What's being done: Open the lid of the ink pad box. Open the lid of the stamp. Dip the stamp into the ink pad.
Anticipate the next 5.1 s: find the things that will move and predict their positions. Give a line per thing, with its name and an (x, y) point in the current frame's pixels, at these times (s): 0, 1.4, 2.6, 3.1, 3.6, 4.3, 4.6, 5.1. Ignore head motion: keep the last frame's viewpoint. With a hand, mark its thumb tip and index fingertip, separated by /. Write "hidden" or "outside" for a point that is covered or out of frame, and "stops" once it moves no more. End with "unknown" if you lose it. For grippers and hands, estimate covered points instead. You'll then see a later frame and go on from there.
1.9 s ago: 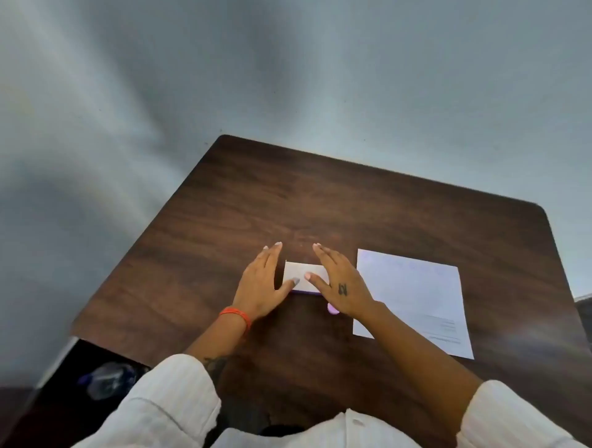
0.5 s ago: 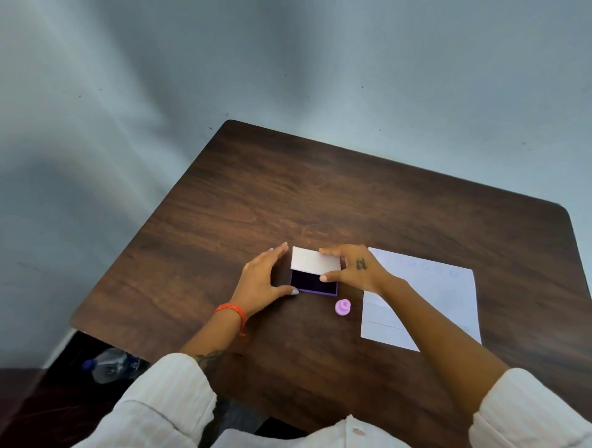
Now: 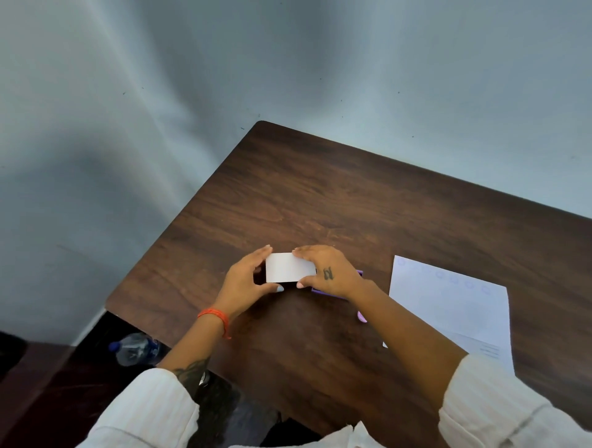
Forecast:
small pink stamp: (362, 316) (362, 316) (379, 312) (374, 313) (383, 311) (386, 315) (382, 306) (334, 280)
left hand: (281, 287)/(270, 246) (353, 303)/(352, 265) (373, 317)/(371, 303) (370, 318)/(369, 304) (366, 323)/(363, 305) (364, 329)/(361, 307) (335, 300)/(325, 274) (325, 296)/(318, 248)
right hand: (297, 281)/(294, 247) (373, 285)/(380, 265) (376, 311)/(376, 304) (375, 304)/(376, 301) (383, 307)/(384, 302) (388, 312)/(387, 307) (383, 305)/(384, 297) (336, 278)/(331, 268)

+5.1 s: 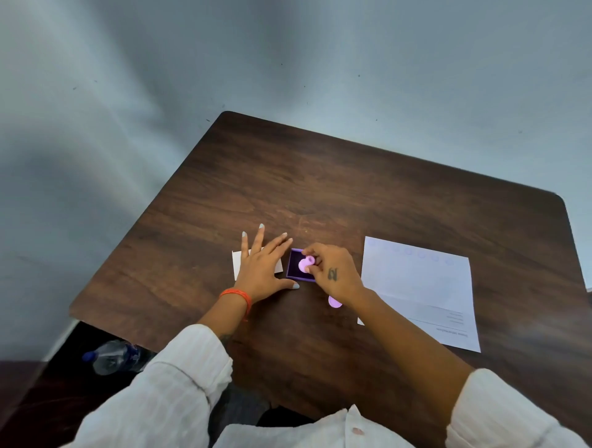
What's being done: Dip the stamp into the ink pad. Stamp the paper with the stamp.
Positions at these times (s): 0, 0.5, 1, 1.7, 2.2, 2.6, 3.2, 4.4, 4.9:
small pink stamp: (307, 264) (298, 268) (299, 264) (298, 262) (335, 251) (392, 264) (481, 274) (462, 263) (460, 261)
left hand: (299, 281)/(290, 234) (298, 278)/(294, 240) (299, 279)/(294, 241) (298, 278)/(293, 241) (303, 283)/(292, 235) (348, 269)/(336, 232) (412, 280)/(405, 247) (403, 276)/(399, 244) (403, 277)/(398, 244)
right hand: (308, 262)/(304, 253) (300, 277)/(294, 257) (300, 261)/(296, 257) (297, 273)/(294, 250) (333, 253)/(331, 244) (394, 267)/(387, 261) (483, 277)/(474, 271) (468, 265)/(462, 258) (466, 266)/(462, 257)

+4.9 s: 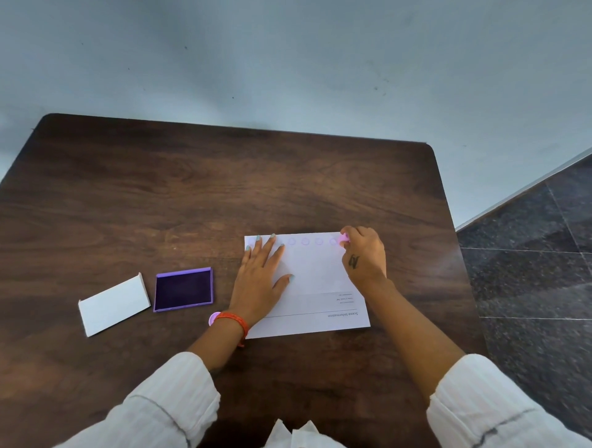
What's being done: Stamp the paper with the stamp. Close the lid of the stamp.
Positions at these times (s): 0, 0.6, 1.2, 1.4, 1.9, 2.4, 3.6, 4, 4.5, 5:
small pink stamp: (343, 238) (351, 236) (364, 245) (353, 250) (269, 285) (231, 312) (221, 314) (222, 316) (227, 313) (227, 312)
left hand: (290, 271)/(279, 237) (289, 270)/(279, 237) (279, 266)/(268, 234) (264, 270)/(251, 238) (224, 336)/(201, 300) (225, 327)/(213, 311) (212, 327)/(207, 308) (213, 326)/(208, 308) (217, 324)/(212, 306) (221, 325)/(215, 309)
right hand: (350, 242)/(345, 233) (350, 237)/(348, 232) (363, 247)/(354, 243) (352, 252)/(343, 248) (270, 286)/(266, 278) (234, 313)/(229, 306) (213, 313)/(216, 299) (213, 314)/(215, 305) (220, 311)/(224, 299) (219, 312)/(225, 300)

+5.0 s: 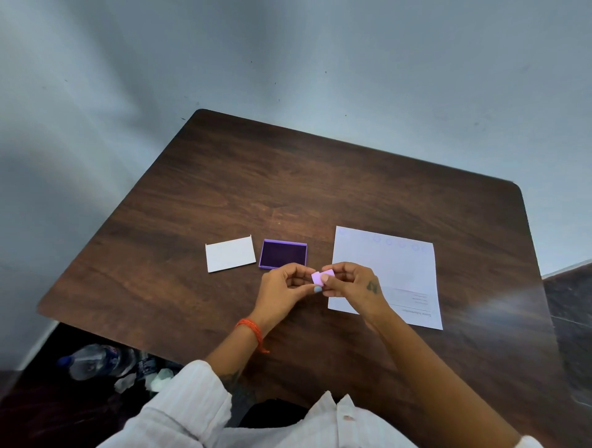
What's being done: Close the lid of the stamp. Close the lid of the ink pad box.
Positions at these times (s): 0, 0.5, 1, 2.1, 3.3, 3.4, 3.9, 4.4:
white ink pad lid: (230, 254) (230, 254) (230, 254) (231, 255) (284, 253) stops
small pink stamp: (326, 276) (318, 282) (314, 284) stops
left hand: (320, 285)/(317, 271) (311, 296)/(309, 276) (305, 293)/(303, 272) (225, 269)/(218, 236) (274, 264)/(277, 230) stops
right hand: (320, 274)/(322, 268) (313, 276)/(314, 280) (307, 278)/(312, 270) (245, 264)/(236, 231) (293, 266)/(297, 235) stops

